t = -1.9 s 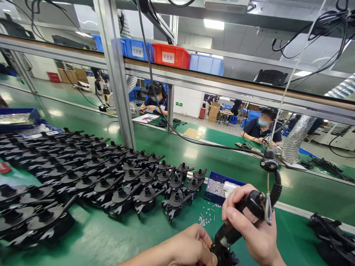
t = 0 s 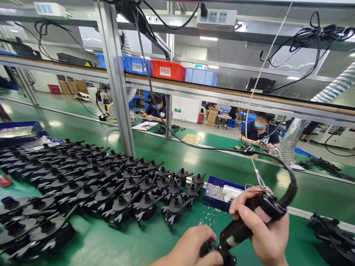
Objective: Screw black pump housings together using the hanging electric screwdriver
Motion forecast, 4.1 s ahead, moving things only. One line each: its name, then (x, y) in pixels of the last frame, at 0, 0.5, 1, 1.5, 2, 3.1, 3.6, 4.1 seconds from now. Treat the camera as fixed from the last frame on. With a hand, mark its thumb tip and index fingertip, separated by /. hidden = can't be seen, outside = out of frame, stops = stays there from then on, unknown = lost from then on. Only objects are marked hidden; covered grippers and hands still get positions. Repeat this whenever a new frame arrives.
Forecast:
black electric screwdriver: (251, 220) (238, 215) (232, 216) (236, 223) (236, 224) (230, 224) (234, 226) (234, 222)
black pump housing: (217, 255) (219, 260) (219, 260) (211, 263) (209, 264) hidden hidden (216, 259)
left hand: (220, 257)/(212, 249) (204, 231)/(208, 235) (204, 235)/(207, 240) (211, 253)/(205, 250) (209, 253)/(208, 254) unknown
right hand: (241, 201)/(246, 199) (225, 199)/(226, 202) (222, 197)/(225, 198) (226, 203)/(228, 203) (226, 204)/(228, 206) (219, 205)/(220, 211) (219, 211)/(220, 210) (219, 209)/(223, 206)

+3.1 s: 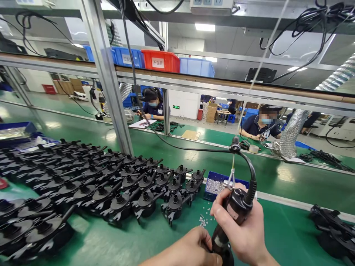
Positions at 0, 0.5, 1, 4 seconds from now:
black electric screwdriver: (230, 220) (234, 222) (234, 218) (238, 214)
black pump housing: hidden hidden (216, 252) (225, 256)
right hand: (218, 201)/(219, 207) (219, 207)/(220, 206) (218, 205)/(223, 202) (223, 200)/(228, 198)

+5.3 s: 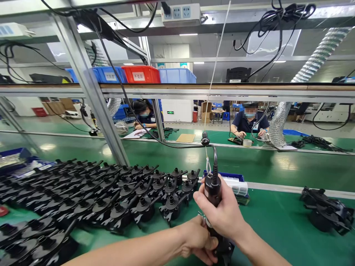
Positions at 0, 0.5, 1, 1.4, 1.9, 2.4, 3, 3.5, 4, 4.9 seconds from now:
black electric screwdriver: (213, 203) (215, 208) (218, 206) (230, 195) (213, 197) (212, 200) (228, 190) (226, 190) (222, 192) (223, 192)
black pump housing: (221, 249) (219, 244) (217, 239) (215, 235) (216, 237) (216, 238) (209, 224) (211, 226) (211, 227) (211, 229)
right hand: (197, 194)/(203, 190) (198, 200)/(202, 193) (203, 211)/(205, 196) (218, 184)/(222, 183) (198, 190)/(203, 190) (198, 187)/(203, 195) (217, 174)/(222, 176) (215, 177)/(220, 176) (213, 194)/(214, 187) (214, 187)/(219, 184)

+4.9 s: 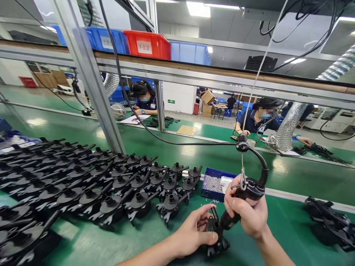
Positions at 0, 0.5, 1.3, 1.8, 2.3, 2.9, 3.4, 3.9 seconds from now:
black electric screwdriver: (240, 203) (247, 216) (237, 219) (237, 220) (234, 207) (226, 211) (230, 217) (230, 215)
black pump housing: (214, 236) (215, 236) (214, 236) (213, 237) (222, 246) (220, 251) (219, 253) (221, 254)
left hand: (217, 242)/(215, 208) (217, 245)/(217, 211) (217, 246)/(216, 211) (222, 256)/(216, 216) outside/(219, 228) outside/(221, 232) outside/(220, 232) outside/(222, 233)
right hand: (229, 196)/(234, 192) (240, 205)/(243, 200) (231, 216)/(233, 211) (230, 205)/(233, 202) (225, 196)/(227, 193) (215, 202)/(223, 205) (220, 204)/(227, 207) (216, 202)/(223, 207)

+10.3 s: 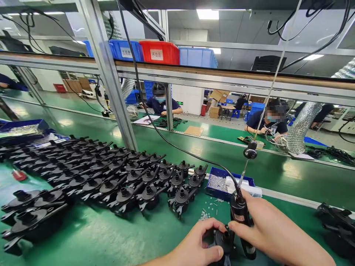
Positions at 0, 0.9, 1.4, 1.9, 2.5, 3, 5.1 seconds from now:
black electric screwdriver: (243, 225) (237, 208) (234, 201) (232, 201) (243, 202) (242, 204) (229, 209)
left hand: (224, 260)/(223, 234) (196, 214)/(202, 218) (198, 214)/(202, 216) (194, 219)/(205, 217) (188, 217)/(196, 219) (212, 223)/(208, 230) (223, 251)/(210, 239)
right hand: (237, 221)/(238, 219) (230, 201)/(232, 198) (225, 195)/(236, 200) (226, 191)/(233, 198) (235, 189)/(246, 198) (235, 188)/(242, 192) (218, 198)/(224, 193)

